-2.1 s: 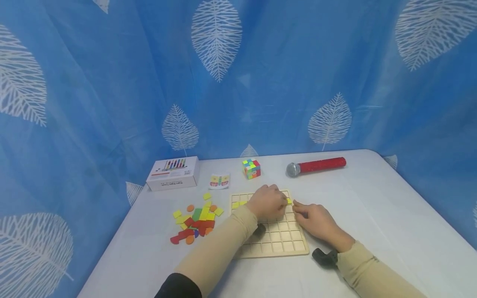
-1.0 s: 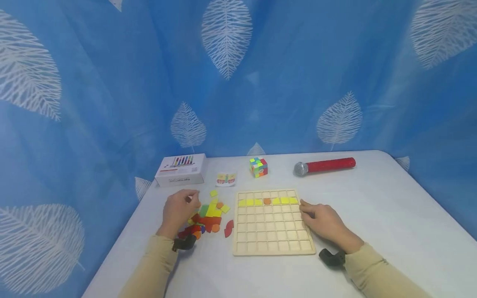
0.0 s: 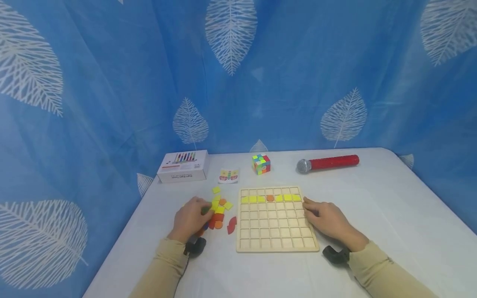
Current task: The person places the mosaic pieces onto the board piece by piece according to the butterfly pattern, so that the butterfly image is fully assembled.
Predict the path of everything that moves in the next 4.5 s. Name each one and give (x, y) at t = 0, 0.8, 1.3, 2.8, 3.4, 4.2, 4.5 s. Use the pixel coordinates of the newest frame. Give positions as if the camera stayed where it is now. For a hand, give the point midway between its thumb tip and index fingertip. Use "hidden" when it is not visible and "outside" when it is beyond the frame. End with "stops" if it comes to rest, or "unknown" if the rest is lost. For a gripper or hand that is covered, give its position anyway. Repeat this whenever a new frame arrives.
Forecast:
yellow square tile: (214, 207) (214, 209) (238, 205) (244, 207) stops
left hand: (214, 212) (215, 214) (238, 209) (232, 202) (229, 203) (228, 204) (232, 202)

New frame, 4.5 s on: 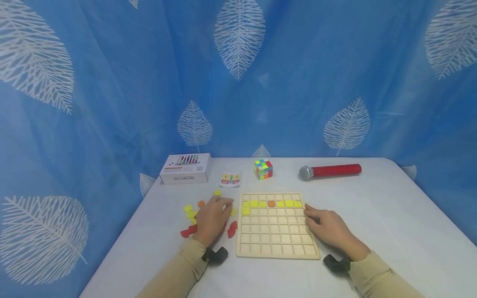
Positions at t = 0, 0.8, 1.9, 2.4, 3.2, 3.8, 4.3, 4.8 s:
orange round tile: (229, 206) (255, 213) stops
yellow square tile: (219, 206) (219, 206) hidden hidden (215, 207) (217, 207) (241, 206) (264, 213)
left hand: (234, 206) (258, 217) (219, 199) (221, 200) (218, 207) (219, 208) (243, 208) (264, 217)

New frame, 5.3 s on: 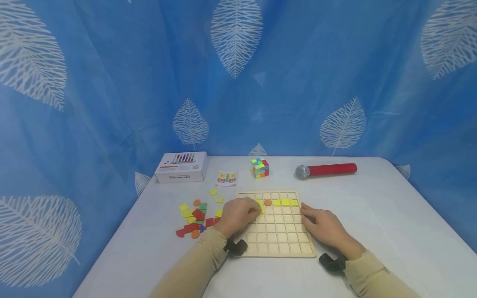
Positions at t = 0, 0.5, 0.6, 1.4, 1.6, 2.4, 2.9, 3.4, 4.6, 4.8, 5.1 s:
green square tile: (203, 208) (207, 206) (207, 206) (213, 204) (214, 204) (265, 210) (270, 212) stops
left hand: (257, 215) (211, 205) (206, 210) (214, 210) (214, 211) (265, 213) (269, 217) (272, 216) (231, 195) (218, 198) (229, 211)

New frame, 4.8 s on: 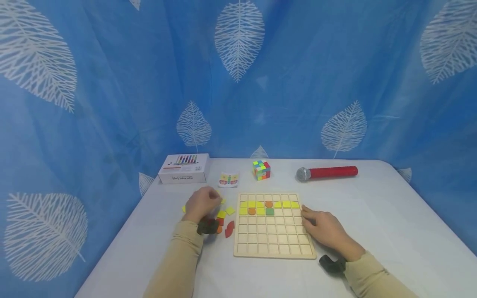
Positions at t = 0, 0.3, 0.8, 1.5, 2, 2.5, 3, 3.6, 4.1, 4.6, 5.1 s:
yellow square tile: (230, 211) (230, 210) (230, 208) (237, 203) (273, 209) (280, 212) stops
orange round tile: (199, 204) (199, 204) (199, 204) (199, 204) (199, 204) (199, 204) (199, 204) (201, 203) (202, 203) (208, 201) (250, 202)
left hand: (220, 199) (231, 211) (230, 212) (239, 203) (275, 208) (281, 209) (281, 213) (203, 201) (202, 205) (210, 199) (252, 200)

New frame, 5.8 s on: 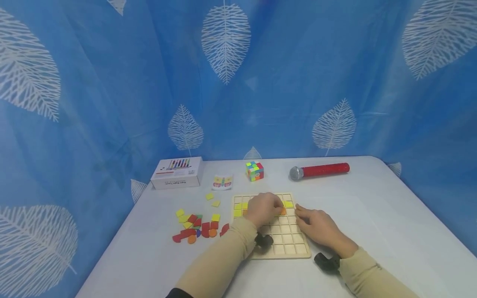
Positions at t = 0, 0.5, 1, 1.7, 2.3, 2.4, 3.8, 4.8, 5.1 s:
yellow square tile: (209, 196) (209, 196) (209, 196) (210, 203) (208, 205) (212, 204) (291, 209) stops
left hand: (285, 211) (280, 212) (211, 197) (208, 204) (209, 208) (210, 206) (293, 207) (261, 220) (210, 211)

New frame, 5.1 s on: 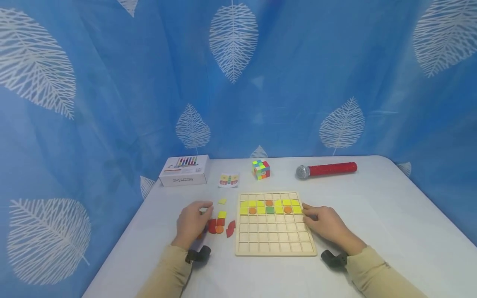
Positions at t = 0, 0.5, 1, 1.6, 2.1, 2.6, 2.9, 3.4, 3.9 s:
yellow quarter-circle tile: (222, 201) (222, 201) (223, 206) (241, 216) stops
yellow square tile: (222, 214) (222, 214) (222, 214) (222, 214) (222, 214) (222, 214) (222, 214) (223, 213) (234, 212)
left hand: (217, 209) (226, 206) (223, 208) (241, 214) (244, 217) (245, 219) (223, 206) (224, 215) (235, 212)

